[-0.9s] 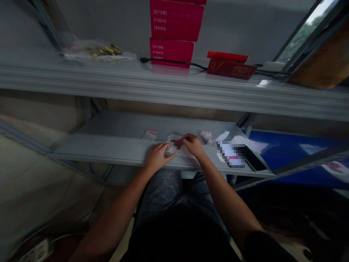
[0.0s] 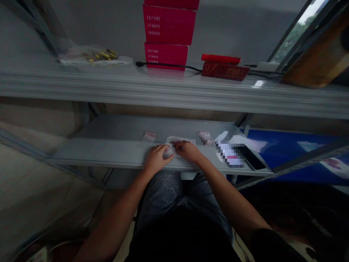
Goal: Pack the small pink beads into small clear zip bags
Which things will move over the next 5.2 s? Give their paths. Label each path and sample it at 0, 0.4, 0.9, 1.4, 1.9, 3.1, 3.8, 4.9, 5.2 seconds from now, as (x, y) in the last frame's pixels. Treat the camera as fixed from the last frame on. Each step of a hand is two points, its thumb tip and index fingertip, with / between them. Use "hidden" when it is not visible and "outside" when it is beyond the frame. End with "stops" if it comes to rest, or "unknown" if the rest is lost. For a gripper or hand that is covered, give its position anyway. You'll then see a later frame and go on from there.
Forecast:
small clear zip bag: (168, 151) (168, 152) (167, 152) (177, 166) (184, 175) stops
left hand: (172, 155)/(171, 148) (172, 155)/(171, 147) (170, 154)/(171, 146) (174, 159)/(173, 152) (180, 173)/(179, 165) (179, 171)/(178, 168) (179, 172)/(178, 169) (177, 169)/(177, 168) (176, 167)/(173, 163)
right hand: (178, 151)/(176, 151) (181, 145)/(179, 145) (172, 150)/(170, 153) (184, 160)/(183, 160) (185, 172)/(183, 169) (185, 173)/(182, 172) (185, 174)/(182, 171) (186, 171)/(184, 170) (187, 170)/(185, 170)

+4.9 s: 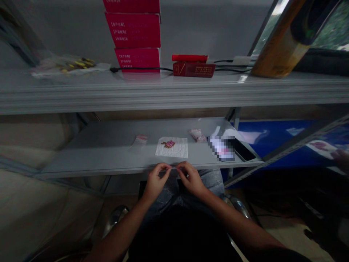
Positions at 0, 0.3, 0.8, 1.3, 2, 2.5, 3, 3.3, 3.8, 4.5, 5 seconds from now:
small clear zip bag: (173, 176) (172, 175) (173, 176) (171, 166) (197, 130) (196, 134) stops
small clear zip bag: (140, 142) (140, 142) (140, 142) (140, 142) (140, 142) (140, 142) (140, 141) (148, 145) (164, 155) (167, 160) (168, 165)
left hand: (169, 169)/(169, 169) (168, 168)/(165, 165) (168, 168)/(166, 165) (160, 162)/(158, 162) (159, 162)/(159, 164) (142, 153)/(143, 153) (145, 142)/(136, 138) (154, 147)/(148, 139) (168, 160)/(165, 147) (172, 164)/(174, 158) (173, 172)/(177, 159)
right hand: (179, 170)/(176, 170) (179, 170)/(177, 170) (178, 170)/(178, 169) (183, 164)/(183, 165) (202, 126)/(201, 126) (199, 133)/(199, 130) (187, 151)/(185, 151) (181, 149)/(179, 151) (169, 154)/(173, 158) (175, 163)/(166, 163) (172, 176)/(162, 177)

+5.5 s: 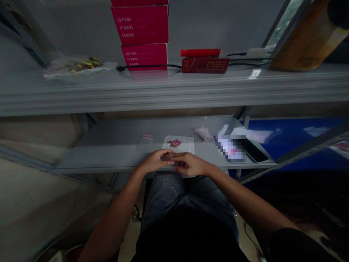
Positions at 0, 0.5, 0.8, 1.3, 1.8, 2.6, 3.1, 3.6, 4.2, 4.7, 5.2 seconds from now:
small clear zip bag: (172, 160) (168, 152) (168, 153) (169, 152) (167, 152) (166, 152) (165, 152) (162, 151) stops
left hand: (173, 162)/(175, 156) (172, 157)/(170, 149) (172, 157)/(170, 149) (173, 158)/(170, 149) (172, 157)/(170, 148) (171, 156)/(168, 148) (171, 156)/(167, 148) (169, 154)/(165, 146) (155, 145)/(162, 146) (160, 149)/(164, 148) (157, 146)/(164, 147)
right hand: (176, 169)/(167, 166) (177, 147)/(175, 146) (176, 150)/(174, 148) (177, 151)/(174, 149) (175, 145)/(177, 145) (175, 147)/(175, 147) (175, 146)/(175, 147) (173, 143)/(172, 146) (177, 147)/(177, 148) (176, 142)/(175, 144) (174, 139)/(173, 141)

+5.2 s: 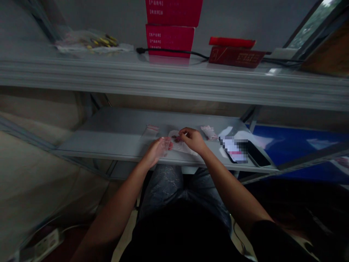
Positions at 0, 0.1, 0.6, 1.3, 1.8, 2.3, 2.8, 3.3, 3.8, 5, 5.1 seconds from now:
right hand: (180, 134)/(178, 136) (183, 136)/(181, 137) (182, 141)/(180, 141) (180, 143)/(179, 143) (177, 134)/(175, 136) (183, 141)/(179, 140) (181, 143)/(180, 143) (182, 139)/(180, 139) (185, 133)/(183, 134) (177, 133)/(174, 135) (181, 135)/(180, 137)

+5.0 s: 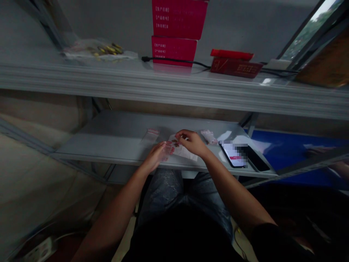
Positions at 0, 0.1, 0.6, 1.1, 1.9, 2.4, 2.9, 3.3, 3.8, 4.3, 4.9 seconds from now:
small clear zip bag: (168, 149) (168, 150) (181, 171) (182, 174) (179, 174) (180, 172) (180, 170) (180, 170) (181, 175) (180, 173) (211, 138)
left hand: (166, 143)/(170, 144) (165, 143)/(171, 144) (179, 159)/(186, 161) (185, 171)/(185, 168) (184, 170)/(182, 169) (181, 166)/(179, 166) (177, 163)/(176, 163) (176, 162)/(175, 162) (180, 166)/(179, 168) (173, 163)/(173, 163) (180, 166)/(182, 171)
right hand: (178, 138)/(175, 139) (183, 139)/(181, 141) (191, 167)/(190, 170) (190, 169)/(189, 172) (189, 171)/(187, 174) (189, 169)/(187, 173) (191, 167)/(189, 171) (191, 169)/(190, 173) (188, 171)/(190, 178) (185, 172)/(184, 175) (212, 132)/(216, 131)

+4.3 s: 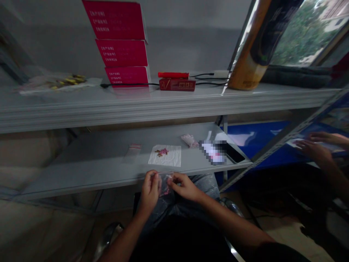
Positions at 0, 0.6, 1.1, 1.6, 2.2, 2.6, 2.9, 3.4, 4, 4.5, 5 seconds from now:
small clear zip bag: (165, 184) (191, 142) (187, 142) stops
small clear zip bag: (133, 153) (133, 153) (133, 151) (133, 151) (164, 199) hidden hidden hidden (161, 172) (155, 158) (154, 159)
left hand: (156, 175)/(157, 175) (163, 177)/(167, 181) (139, 155)/(135, 152) (139, 152)/(130, 147) (167, 202)/(171, 193) (164, 207)/(169, 200) (166, 209)/(174, 200) (166, 210)/(169, 197) (155, 179)/(154, 170) (160, 162)/(157, 156) (159, 162)/(156, 155)
right hand: (168, 182)/(168, 185) (190, 136)/(194, 135) (180, 168)/(180, 171) (181, 168)/(181, 171) (169, 211)/(165, 206) (163, 226)/(161, 210) (164, 226)/(166, 215) (164, 221)/(159, 209) (172, 167)/(168, 168) (169, 152)/(170, 153) (165, 148)/(164, 151)

